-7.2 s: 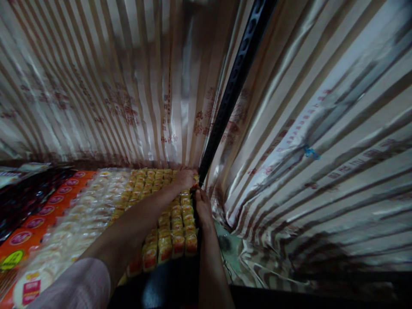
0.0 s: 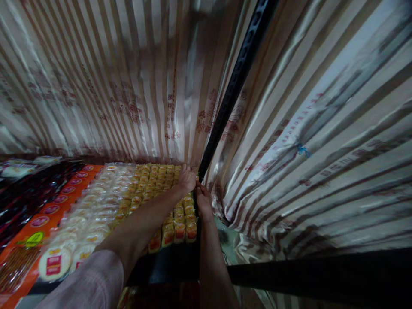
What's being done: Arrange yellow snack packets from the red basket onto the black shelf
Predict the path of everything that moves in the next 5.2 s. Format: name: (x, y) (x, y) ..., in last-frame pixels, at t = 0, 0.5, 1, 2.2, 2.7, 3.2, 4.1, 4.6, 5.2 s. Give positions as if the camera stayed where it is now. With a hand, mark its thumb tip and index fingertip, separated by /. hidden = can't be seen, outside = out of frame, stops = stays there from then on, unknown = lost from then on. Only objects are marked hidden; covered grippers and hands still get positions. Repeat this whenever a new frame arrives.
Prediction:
yellow snack packet: hidden hidden hidden hidden hidden hidden (140, 298) (154, 286) (189, 208)
left hand: (195, 177)/(196, 172) (199, 178)/(197, 174) (207, 207)/(214, 207) unknown

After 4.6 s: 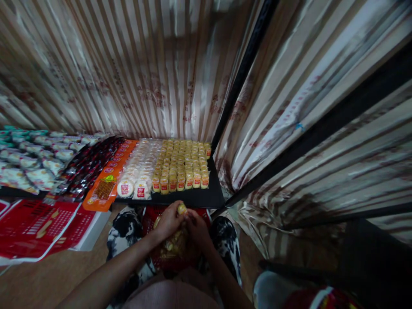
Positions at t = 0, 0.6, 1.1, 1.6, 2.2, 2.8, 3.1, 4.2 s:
yellow snack packet: (182, 209) (206, 165) (215, 147) (211, 152) (211, 152) (211, 153) stops
left hand: (183, 215)/(183, 203) (207, 168)/(209, 159) (215, 148)/(215, 142) (213, 153)/(213, 150) (211, 151)/(213, 148) (211, 151)/(213, 149) (218, 155)/(221, 155) unknown
right hand: (186, 215)/(183, 211) (210, 171)/(210, 166) (220, 159)/(219, 154) (215, 159)/(212, 156) (213, 160)/(210, 158) (213, 159)/(210, 158) unknown

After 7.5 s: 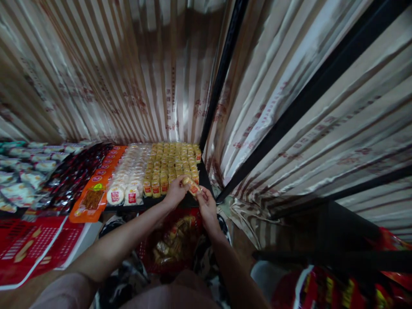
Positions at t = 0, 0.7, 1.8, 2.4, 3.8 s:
yellow snack packet: (192, 186) (201, 153) (199, 153) stops
left hand: (190, 185)/(190, 177) (200, 152)/(204, 147) (200, 154)/(199, 151) (199, 154)/(198, 157) (199, 152)/(198, 153)
right hand: (197, 192)/(199, 187) (208, 164)/(208, 161) (203, 155)/(200, 157) unknown

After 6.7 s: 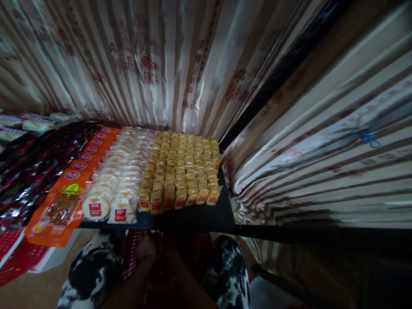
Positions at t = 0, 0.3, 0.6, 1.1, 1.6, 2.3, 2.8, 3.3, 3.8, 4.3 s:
yellow snack packet: hidden hidden (169, 250) (183, 252) (195, 241) (237, 171) (225, 165) (226, 164) (221, 165) (223, 166)

